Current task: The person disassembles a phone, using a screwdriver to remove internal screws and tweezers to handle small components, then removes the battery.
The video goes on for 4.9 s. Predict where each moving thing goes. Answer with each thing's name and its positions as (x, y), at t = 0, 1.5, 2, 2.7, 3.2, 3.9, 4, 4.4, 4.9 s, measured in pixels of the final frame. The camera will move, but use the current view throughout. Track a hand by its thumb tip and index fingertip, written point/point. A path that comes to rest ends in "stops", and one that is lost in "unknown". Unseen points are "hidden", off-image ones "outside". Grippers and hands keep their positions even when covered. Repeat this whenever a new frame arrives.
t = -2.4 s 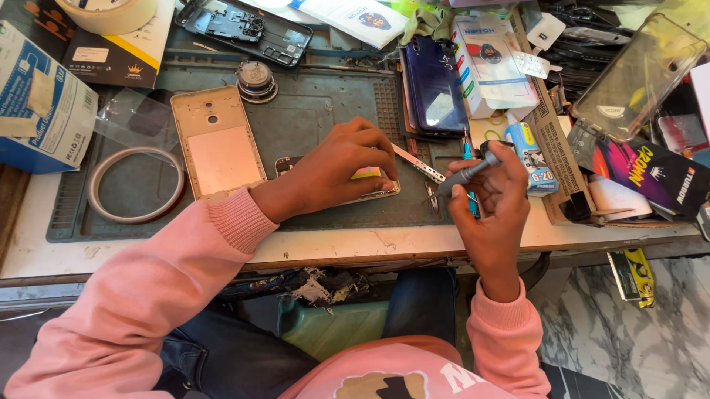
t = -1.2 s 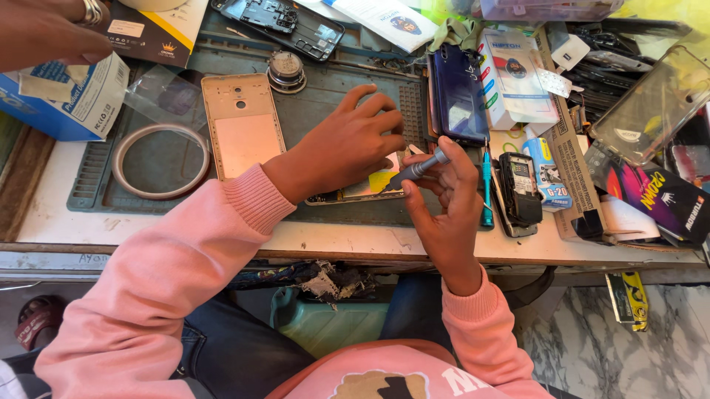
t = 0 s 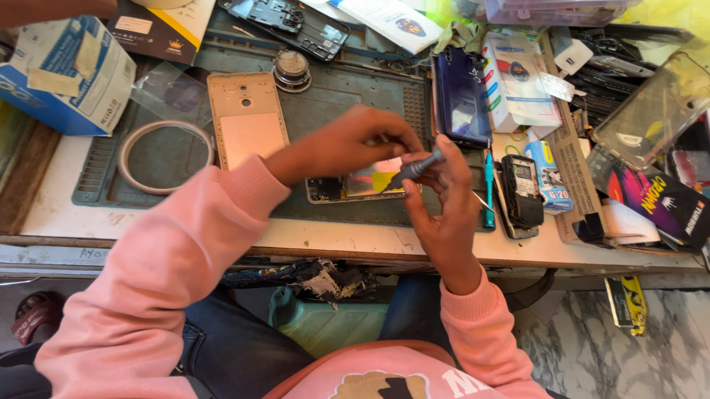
left hand: (400, 156)/(416, 151) (397, 186)/(419, 179) (393, 175)/(413, 162) (391, 182)/(412, 180) (395, 179)/(411, 175) (396, 186)/(408, 165) (393, 173)/(415, 164) (394, 171)/(421, 153) (395, 173)/(409, 170)
right hand: (405, 181)/(441, 137) (408, 172)/(430, 140) (408, 174)/(430, 136) (419, 165)/(429, 140) (410, 171)/(426, 138) (401, 168)/(427, 130) (416, 162)/(434, 123) (417, 165)/(427, 124) (408, 164)/(428, 128)

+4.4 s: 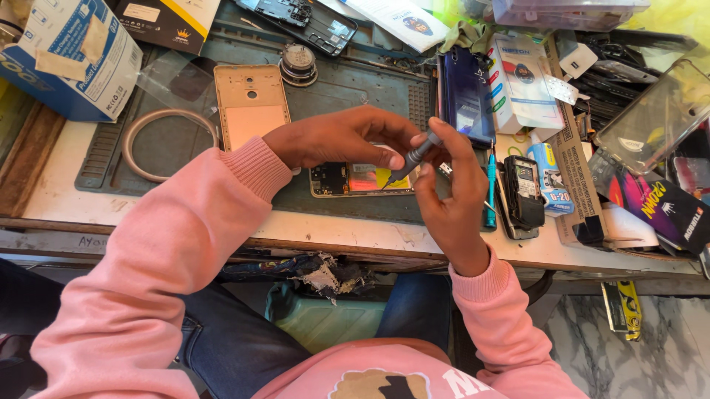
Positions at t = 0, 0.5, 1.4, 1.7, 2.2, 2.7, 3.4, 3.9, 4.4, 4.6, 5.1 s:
left hand: (400, 168)/(426, 151) (400, 169)/(414, 168) (397, 176)/(418, 164) (396, 179)/(423, 167) (394, 182)/(407, 169) (397, 174)/(424, 161) (401, 171)/(423, 159) (399, 174)/(425, 154) stops
right hand: (423, 162)/(434, 122) (414, 162)/(435, 125) (402, 167)/(441, 129) (403, 166)/(438, 128) (404, 170)/(441, 132) (411, 172)/(414, 142) (416, 165)/(451, 122) (415, 170)/(448, 127) (414, 171)/(449, 130) stops

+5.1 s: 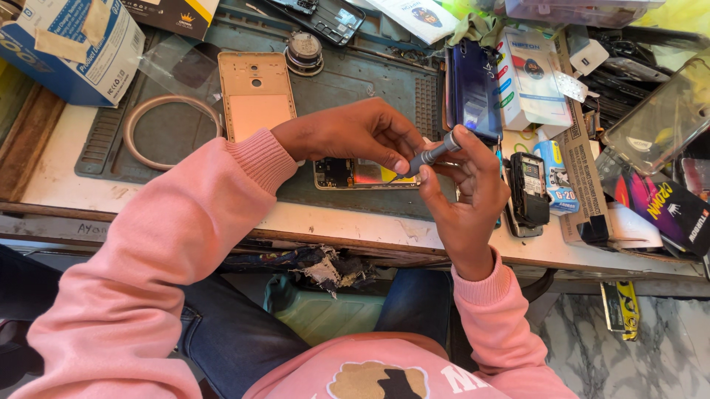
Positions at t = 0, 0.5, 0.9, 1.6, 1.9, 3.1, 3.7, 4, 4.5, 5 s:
grey precision screwdriver: (425, 157) (426, 158) (426, 157) (453, 171) (460, 177) (457, 172) (472, 176) (472, 175) (485, 176) (494, 176)
left hand: (404, 172)/(432, 153) (405, 172)/(432, 154) (406, 172)/(430, 157) (408, 173)/(433, 158) (402, 198)/(414, 195) (374, 200)/(426, 141) (393, 187)/(412, 169) (412, 212)/(422, 192) (405, 204)/(416, 196) (412, 199)/(405, 196)
right hand: (420, 169)/(459, 128) (421, 169)/(458, 128) (421, 170)/(460, 131) (450, 181)/(497, 150) (459, 184)/(502, 152) (452, 182)/(495, 149) (468, 184)/(513, 158) (469, 185)/(517, 159) (484, 185)/(532, 163) (492, 183)/(544, 162)

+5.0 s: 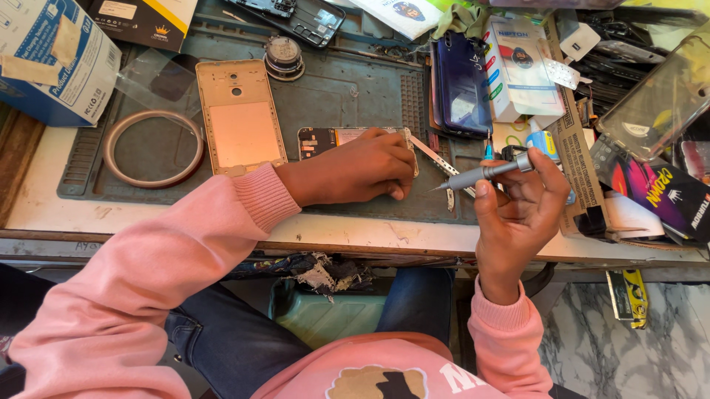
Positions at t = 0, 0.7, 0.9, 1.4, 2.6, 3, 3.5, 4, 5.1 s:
grey precision screwdriver: (481, 174) (477, 175) (477, 175) (475, 177) (370, 158) (366, 158) (355, 154) (355, 151) (363, 147)
left hand: (400, 201)/(393, 198) (390, 209)/(394, 204) (389, 212)/(393, 208) (388, 201)/(393, 181) (355, 164)/(372, 135) (352, 154)/(370, 128) (352, 159)/(371, 162) (342, 169)/(368, 147) (356, 181)/(357, 157)
right hand: (481, 181)/(533, 157) (473, 183)/(523, 159) (475, 184)/(525, 160) (473, 186)/(524, 162) (373, 169)/(397, 124) (371, 170)/(393, 124) (361, 155)/(374, 113) (356, 148)/(371, 110) (351, 157)/(376, 117)

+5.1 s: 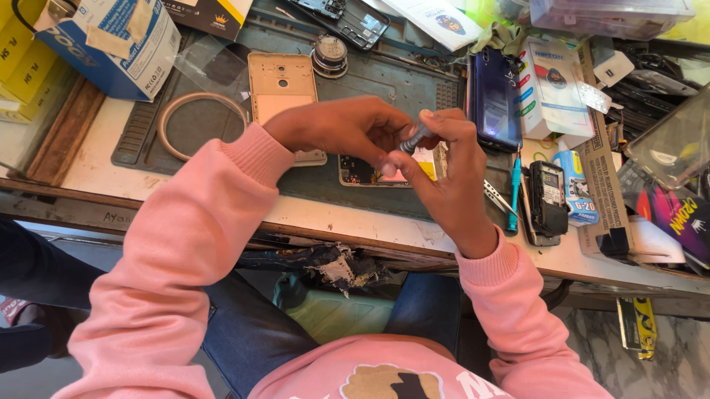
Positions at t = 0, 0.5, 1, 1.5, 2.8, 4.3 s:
left hand: (394, 178)/(396, 156) (386, 162)/(405, 148) (388, 162)/(425, 128) (383, 182)/(406, 150) (381, 173)/(403, 148) (389, 175)/(391, 150)
right hand: (393, 154)/(425, 117) (398, 158)/(425, 125) (412, 153)/(419, 120) (396, 156)/(423, 119) (424, 143)/(422, 121) (398, 156)/(414, 111)

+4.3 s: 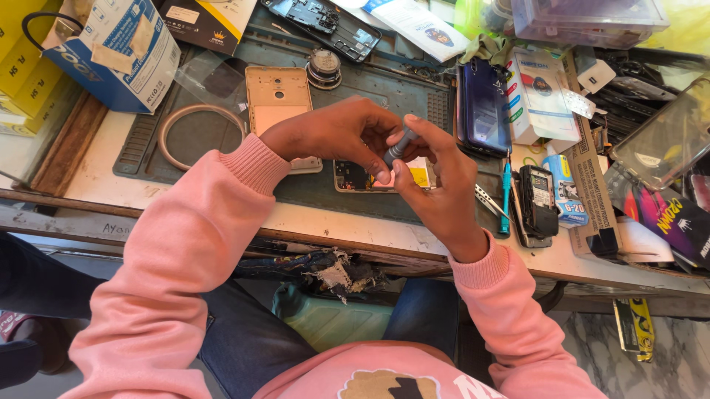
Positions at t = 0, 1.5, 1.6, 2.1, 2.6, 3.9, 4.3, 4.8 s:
grey precision screwdriver: (397, 149) (472, 188) (473, 187) (474, 190) (505, 182) (473, 114) (493, 115) (546, 111)
opened phone with yellow battery label: (386, 172) (386, 172) (386, 172) (386, 172) (386, 172) (388, 161) (391, 124) (343, 51)
left hand: (386, 181)/(388, 156) (411, 231)/(424, 212) (411, 236)/(424, 213) (412, 244)/(421, 215) (425, 196)/(428, 182) (394, 196)/(402, 124) (397, 154)/(383, 85) (353, 39)/(322, 27)
right hand: (394, 162)/(409, 119) (473, 198)/(507, 165) (473, 197)/(508, 164) (475, 198)/(513, 166) (500, 191)/(544, 168) (472, 119)/(503, 92) (491, 119)/(520, 100) (545, 119)/(605, 109)

